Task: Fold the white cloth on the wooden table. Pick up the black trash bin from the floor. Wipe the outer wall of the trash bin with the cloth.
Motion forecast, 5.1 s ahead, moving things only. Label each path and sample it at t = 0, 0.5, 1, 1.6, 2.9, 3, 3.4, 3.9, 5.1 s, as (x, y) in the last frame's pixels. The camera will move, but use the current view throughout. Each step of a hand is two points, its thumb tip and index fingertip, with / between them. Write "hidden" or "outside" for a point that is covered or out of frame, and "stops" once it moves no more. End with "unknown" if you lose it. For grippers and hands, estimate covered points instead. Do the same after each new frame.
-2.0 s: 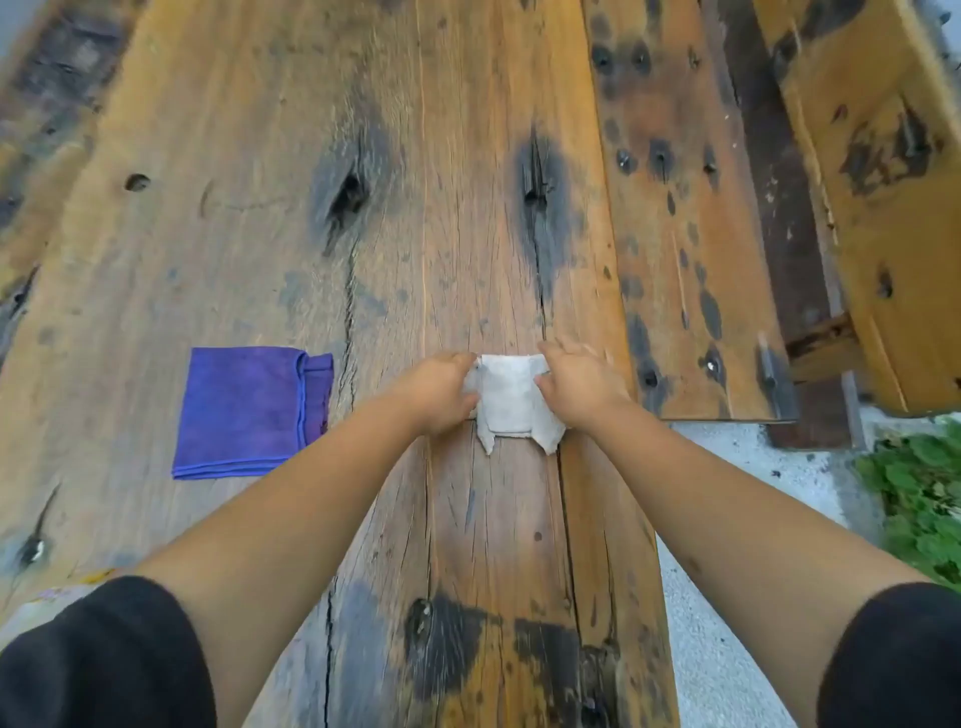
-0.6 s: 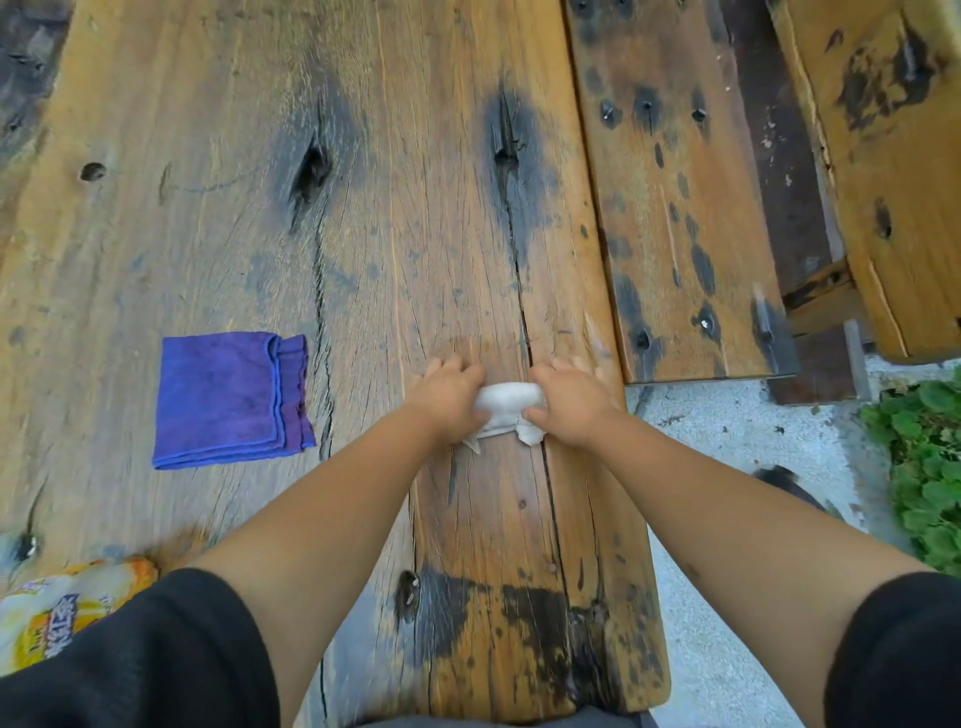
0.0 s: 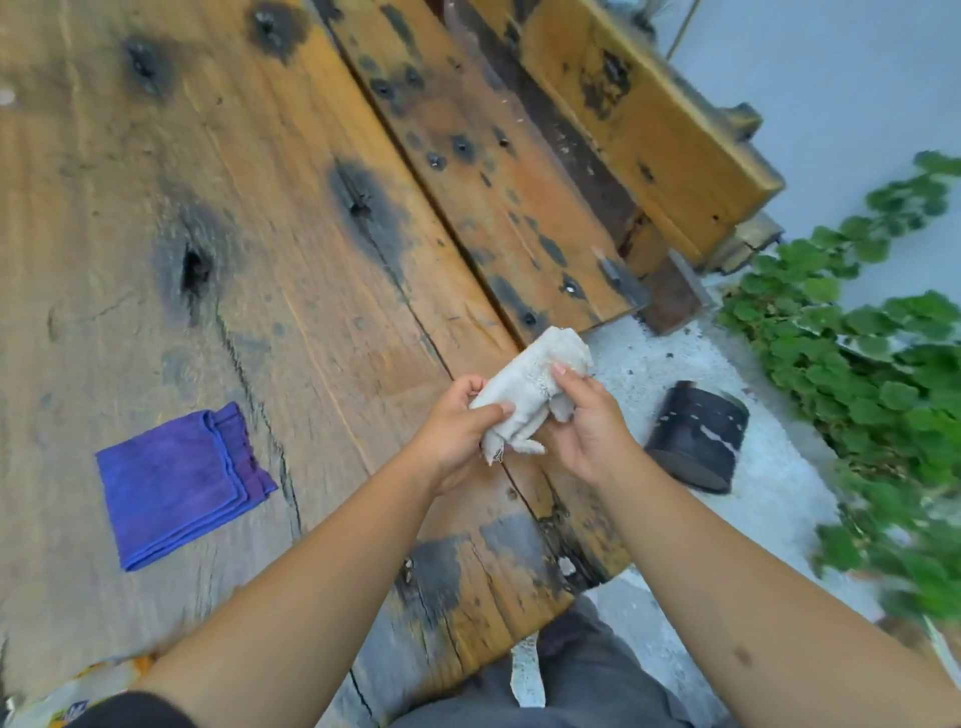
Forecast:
white cloth: (527, 387) (796, 477) outside (941, 452) (755, 435) (751, 433) (759, 408) (731, 379) (722, 394)
black trash bin with chrome rim: (698, 435) (698, 435) (698, 435) (698, 435) (711, 435) (711, 434) (717, 416) (709, 399) (704, 397)
left hand: (510, 408)/(496, 396) (786, 513)/(768, 493) outside (877, 425)/(868, 420) (721, 398)/(707, 393) (721, 399)/(707, 393) (726, 384)/(711, 378) (709, 376)/(701, 375) (707, 367)/(697, 369)
right hand: (545, 371)/(540, 363) (805, 463)/(815, 451) outside (944, 437)/outside (751, 435)/(770, 424) (747, 434)/(764, 421) (754, 411)/(776, 396) (730, 391)/(736, 373) (737, 410)/(727, 392)

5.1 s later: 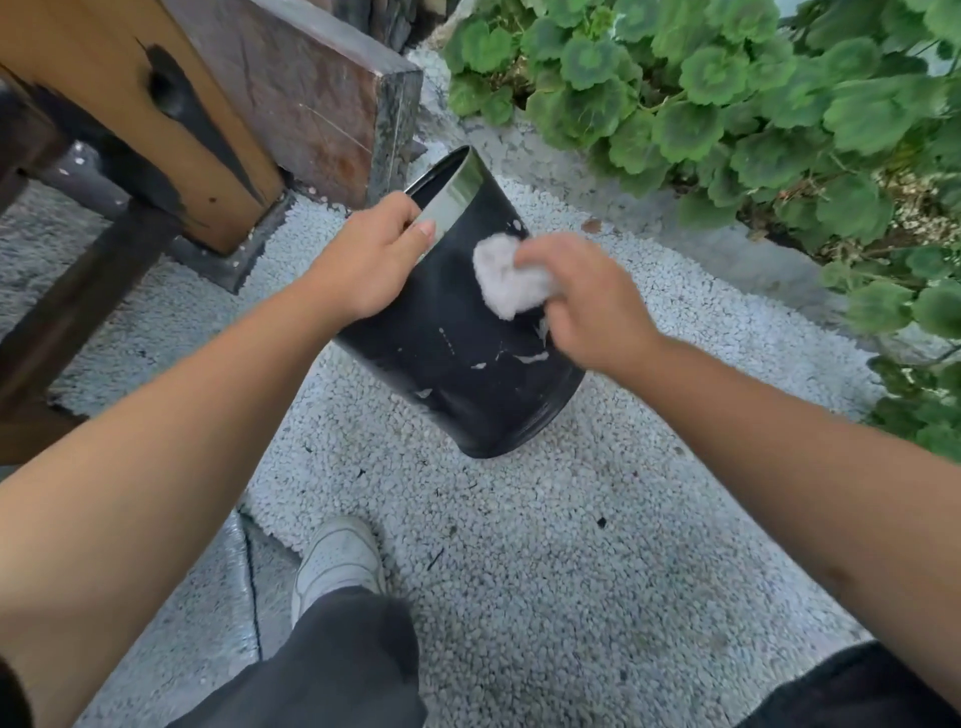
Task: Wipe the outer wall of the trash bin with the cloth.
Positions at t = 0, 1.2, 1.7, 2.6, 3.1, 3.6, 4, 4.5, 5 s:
white cloth: (508, 275) (510, 284) (561, 354) (540, 431) (443, 327) (528, 451) (511, 319) (529, 444) (517, 329)
black trash bin with chrome rim: (458, 318) (461, 316) (468, 314) (469, 309) (457, 329) (474, 313) (463, 313) (467, 307) (453, 341)
left hand: (427, 222)/(408, 243) (413, 218)/(402, 231) (440, 228)/(427, 239) (438, 251)/(440, 259) (408, 236)/(421, 251) (392, 306)/(397, 309) (392, 294)/(358, 322) (383, 288)/(350, 317) (464, 210)/(415, 236)
right hand: (570, 296)/(515, 263) (569, 297)/(512, 274) (608, 355)/(556, 346) (594, 415)/(542, 422) (489, 313)/(439, 312) (582, 444)/(543, 453) (545, 325)/(508, 301) (559, 433)/(523, 433) (543, 337)/(516, 302)

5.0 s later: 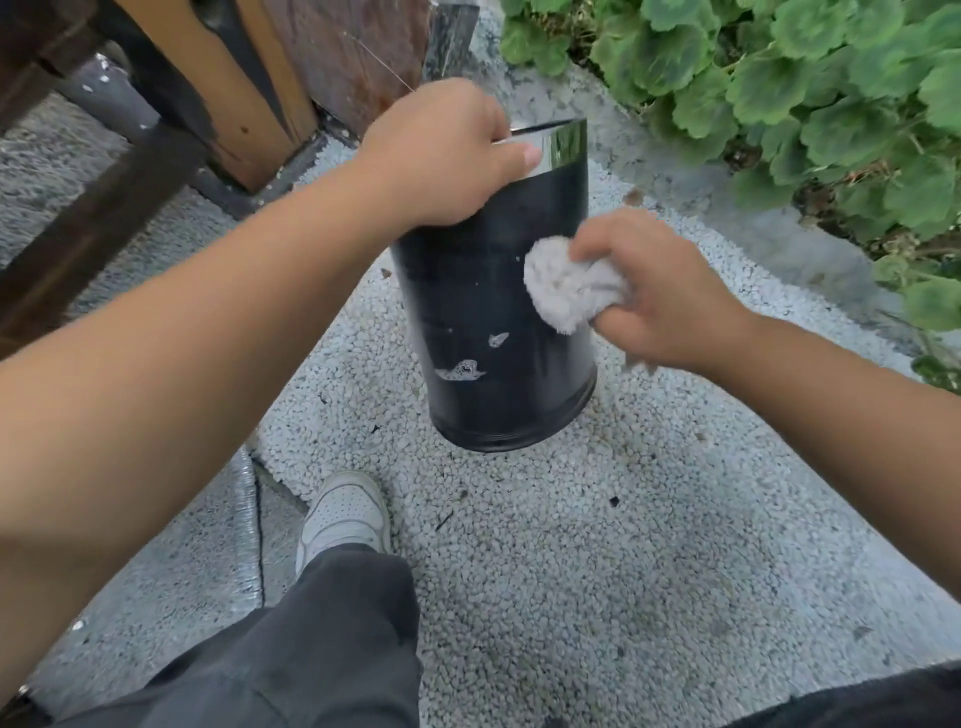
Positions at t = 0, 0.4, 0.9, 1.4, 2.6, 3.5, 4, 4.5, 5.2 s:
white cloth: (568, 284) (550, 203) (505, 339) (535, 345) (514, 295) (557, 226) (568, 304) (568, 408) (670, 223)
black trash bin with chrome rim: (495, 293) (504, 292) (500, 264) (502, 258) (537, 262) (549, 297) (561, 272) (578, 262) (576, 297)
left hand: (528, 147)/(470, 171) (497, 189)/(508, 100) (491, 173)/(487, 128) (503, 151)/(506, 88) (564, 106)/(544, 132) (548, 140)/(548, 152) (572, 137)/(560, 157) (607, 128)/(597, 145) (647, 165)/(572, 184)
right hand: (594, 295)/(571, 254) (585, 228)/(559, 175) (550, 323)/(503, 326) (574, 334)/(523, 331) (556, 294)/(515, 270) (606, 240)/(555, 193) (601, 312)/(561, 285) (598, 397)/(556, 376) (682, 230)/(673, 173)

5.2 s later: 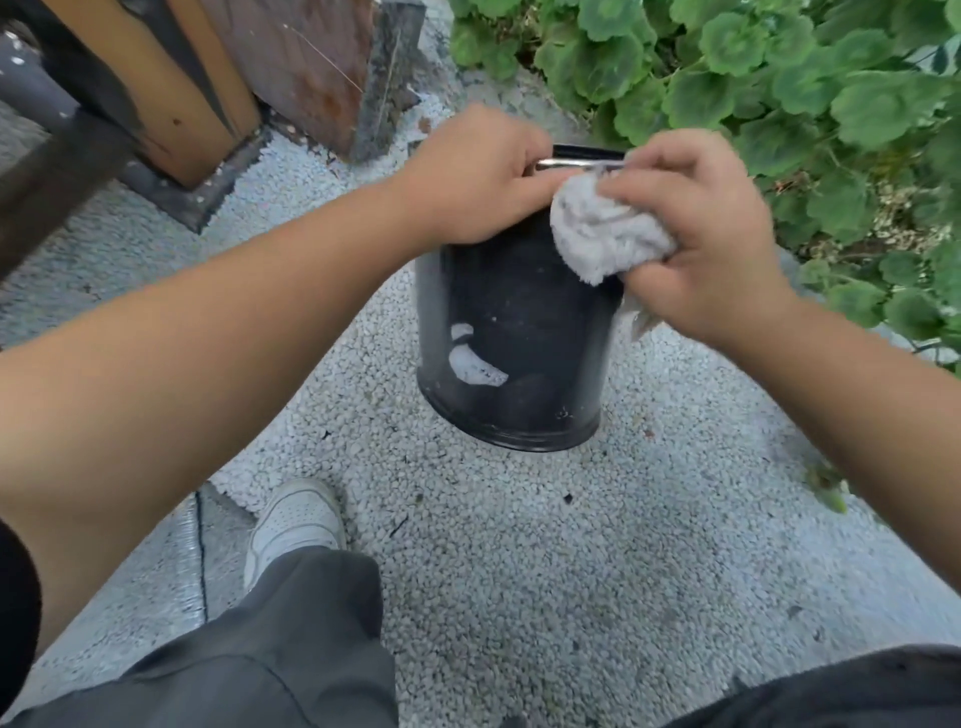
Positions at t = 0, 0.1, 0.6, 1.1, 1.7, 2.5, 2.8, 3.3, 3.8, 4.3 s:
white cloth: (604, 228) (597, 221) (530, 329) (559, 342) (503, 346) (521, 215) (495, 293) (498, 399) (496, 198) (455, 388)
black trash bin with chrome rim: (518, 300) (501, 296) (523, 262) (523, 271) (519, 255) (509, 292) (519, 278) (521, 275) (506, 292) (520, 272)
left hand: (581, 172)/(511, 188) (572, 151)/(504, 170) (563, 126)/(533, 147) (559, 134)/(532, 156) (562, 129)/(537, 148) (486, 166)/(478, 172) (502, 157)/(477, 170) (514, 163)/(488, 179) (467, 145)/(464, 179) (467, 141)/(480, 175)
right hand: (616, 235)/(605, 180) (617, 222)/(599, 173) (564, 337)/(524, 310) (578, 335)/(554, 339) (543, 354)/(520, 348) (561, 215)/(526, 178) (532, 303)/(506, 278) (529, 402)/(492, 387) (530, 214)/(506, 169) (484, 389)/(463, 380)

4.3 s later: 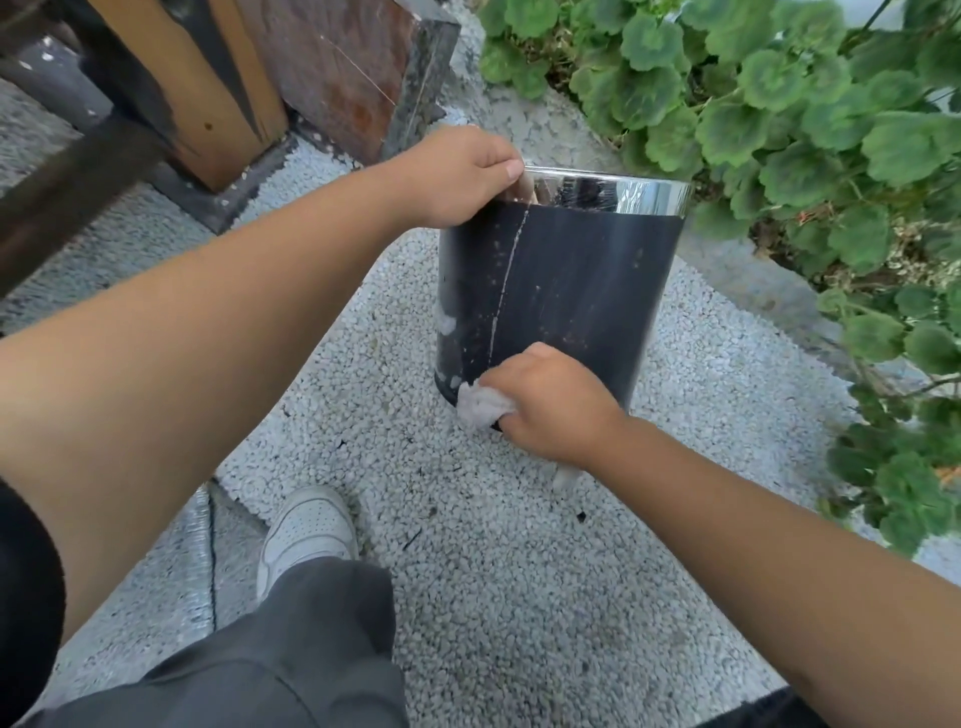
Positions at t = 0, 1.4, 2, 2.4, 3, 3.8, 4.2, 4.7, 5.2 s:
white cloth: (482, 405) (609, 285) (602, 269) (596, 248) (573, 344) (564, 215) (544, 359) (570, 261) (559, 253)
black trash bin with chrome rim: (553, 293) (539, 302) (543, 296) (542, 296) (555, 285) (541, 304) (563, 286) (540, 318) (535, 310)
left hand: (509, 162)/(519, 196) (518, 160)/(524, 188) (519, 158)/(527, 184) (523, 156)/(523, 179) (527, 153)/(523, 177) (557, 178)/(549, 197) (567, 180)/(550, 200) (580, 201)/(569, 223) (575, 187)/(562, 209)
right hand: (512, 407)/(490, 397) (641, 270)/(635, 181) (599, 241)/(677, 178) (548, 271)/(615, 215) (568, 382)/(574, 334) (557, 248)/(582, 196) (535, 402)/(549, 355) (563, 290)/(595, 229) (542, 288)/(567, 230)

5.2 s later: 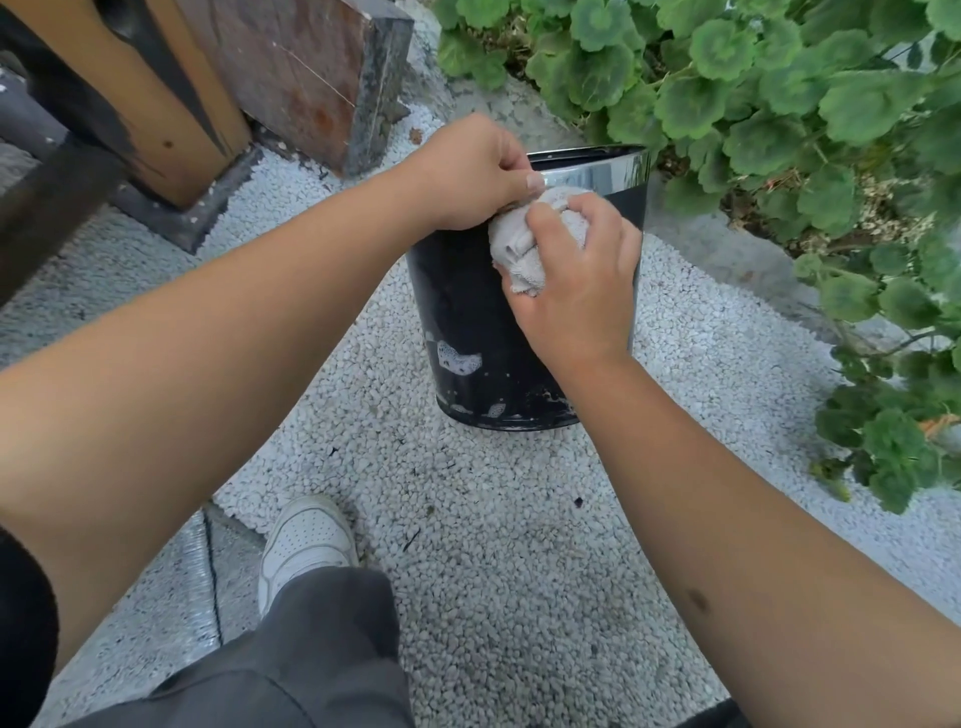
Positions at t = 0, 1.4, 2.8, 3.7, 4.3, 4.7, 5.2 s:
white cloth: (526, 242) (538, 336) (531, 373) (525, 371) (611, 314) (548, 179) (526, 229)
black trash bin with chrome rim: (508, 300) (523, 282) (465, 289) (484, 275) (501, 291) (484, 290) (490, 271)
left hand: (535, 174)/(525, 197) (436, 215)/(437, 205) (445, 173)/(465, 184) (485, 133)/(441, 159) (490, 145)/(433, 188) (513, 115)/(477, 160) (502, 121)/(530, 96)
right hand: (513, 278)/(531, 217) (523, 366)/(536, 315) (524, 397)/(517, 328) (508, 392)/(528, 352) (608, 330)/(616, 275) (545, 172)/(572, 139) (518, 255)/(529, 198)

